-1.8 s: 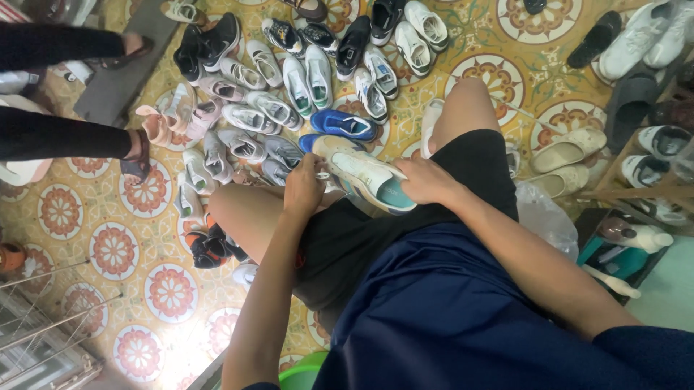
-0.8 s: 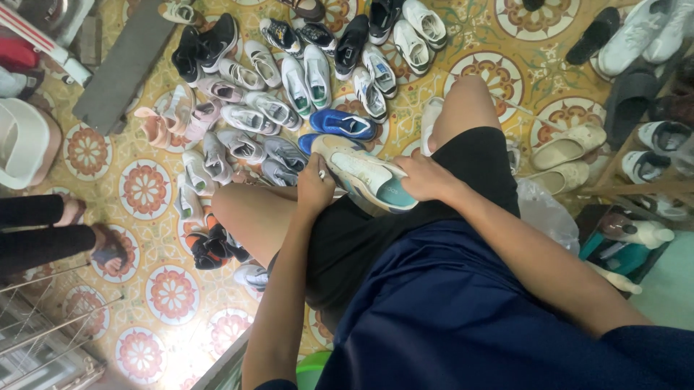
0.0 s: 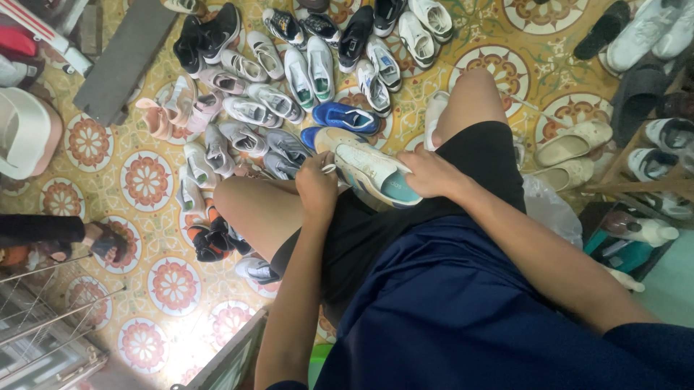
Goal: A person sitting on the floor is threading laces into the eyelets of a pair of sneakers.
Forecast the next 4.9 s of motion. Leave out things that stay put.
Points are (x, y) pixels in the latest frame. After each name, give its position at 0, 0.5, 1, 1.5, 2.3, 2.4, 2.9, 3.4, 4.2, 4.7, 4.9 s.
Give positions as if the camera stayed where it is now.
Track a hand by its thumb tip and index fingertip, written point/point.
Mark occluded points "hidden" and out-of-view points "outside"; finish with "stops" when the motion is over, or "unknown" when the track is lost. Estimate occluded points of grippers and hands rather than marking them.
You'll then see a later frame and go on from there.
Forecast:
beige sneaker with teal insole: (368, 169) (368, 167) (371, 165) (359, 152) (358, 152) (355, 152) (356, 165) (355, 162) (280, 261) stops
white shoelace: (329, 168) (333, 159) (314, 155) (133, 252) (190, 265) (192, 261) (267, 217) (265, 217) (194, 154) (319, 53) (327, 33)
left hand: (330, 153)/(329, 156) (331, 146)/(329, 150) (302, 138)/(309, 138) outside (167, 281)/(146, 291) (172, 280)/(149, 291) (188, 270)/(171, 279) (196, 261)/(170, 271) unknown
right hand: (409, 176)/(401, 163) (409, 177)/(403, 164) (411, 173)/(403, 165) (395, 178)/(399, 166) (388, 180)/(355, 146) (384, 176)/(354, 141) (361, 130)/(366, 130) (346, 122)/(356, 120) (405, 64)/(415, 72) outside unknown

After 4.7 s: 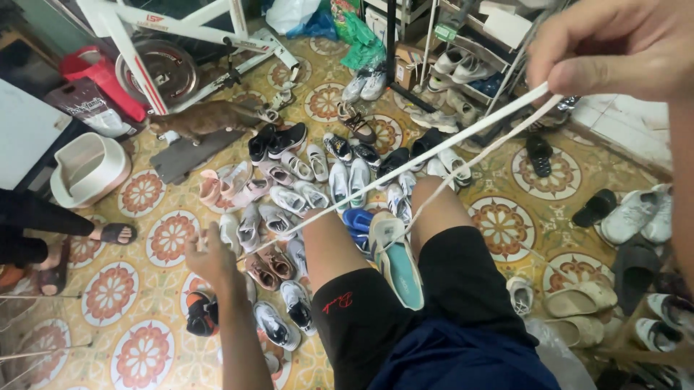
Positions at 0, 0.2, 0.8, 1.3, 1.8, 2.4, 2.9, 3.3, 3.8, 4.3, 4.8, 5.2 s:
beige sneaker with teal insole: (395, 259) (395, 259) (395, 259) (395, 259) (395, 259) (395, 259) (391, 240) (399, 241) (401, 238) (415, 240) (421, 236) (436, 190)
white shoelace: (423, 157) (434, 147) (461, 155) (399, 244) (407, 275) (445, 267) (398, 237) hidden hidden hidden hidden hidden
left hand: (211, 224)/(209, 232) (217, 217)/(199, 223) (455, 222)/(448, 232) (298, 239)/(331, 254) (372, 208)/(390, 204) (414, 247)/(415, 262) (399, 233)/(378, 214) (395, 232)/(395, 232) (395, 238)/(395, 239) (402, 267)/(394, 238) (405, 279)/(405, 264) (402, 245)/(405, 230)
right hand: (552, 82)/(544, 90) (571, 61)/(560, 86) (526, 66)/(503, 72) (481, 227)/(485, 212) (417, 263)/(404, 307) (473, 222)/(452, 245) (406, 232)/(403, 246) (403, 251)/(399, 249) (396, 293)/(415, 306) (396, 314)/(395, 301) (405, 313)/(395, 297) (417, 239)/(414, 221)

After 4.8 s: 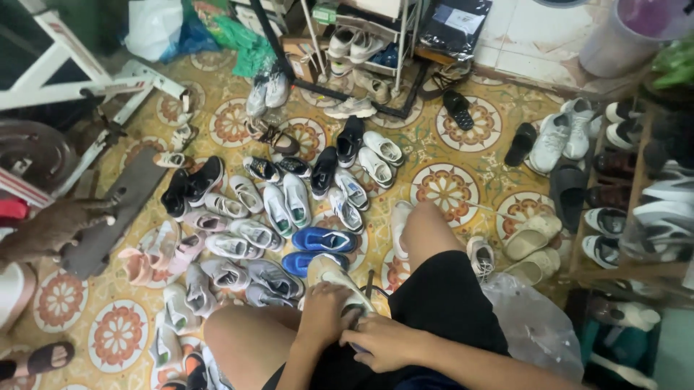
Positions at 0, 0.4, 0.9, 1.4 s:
beige sneaker with teal insole: (342, 290) (337, 233) (332, 187) (327, 175)
left hand: (353, 312)/(349, 295) (337, 279)/(335, 261) (342, 237)/(336, 232) (331, 209)/(328, 204)
right hand: (361, 357)/(347, 345) (348, 272)/(338, 256) (359, 209)/(344, 193) (403, 179)/(404, 177)

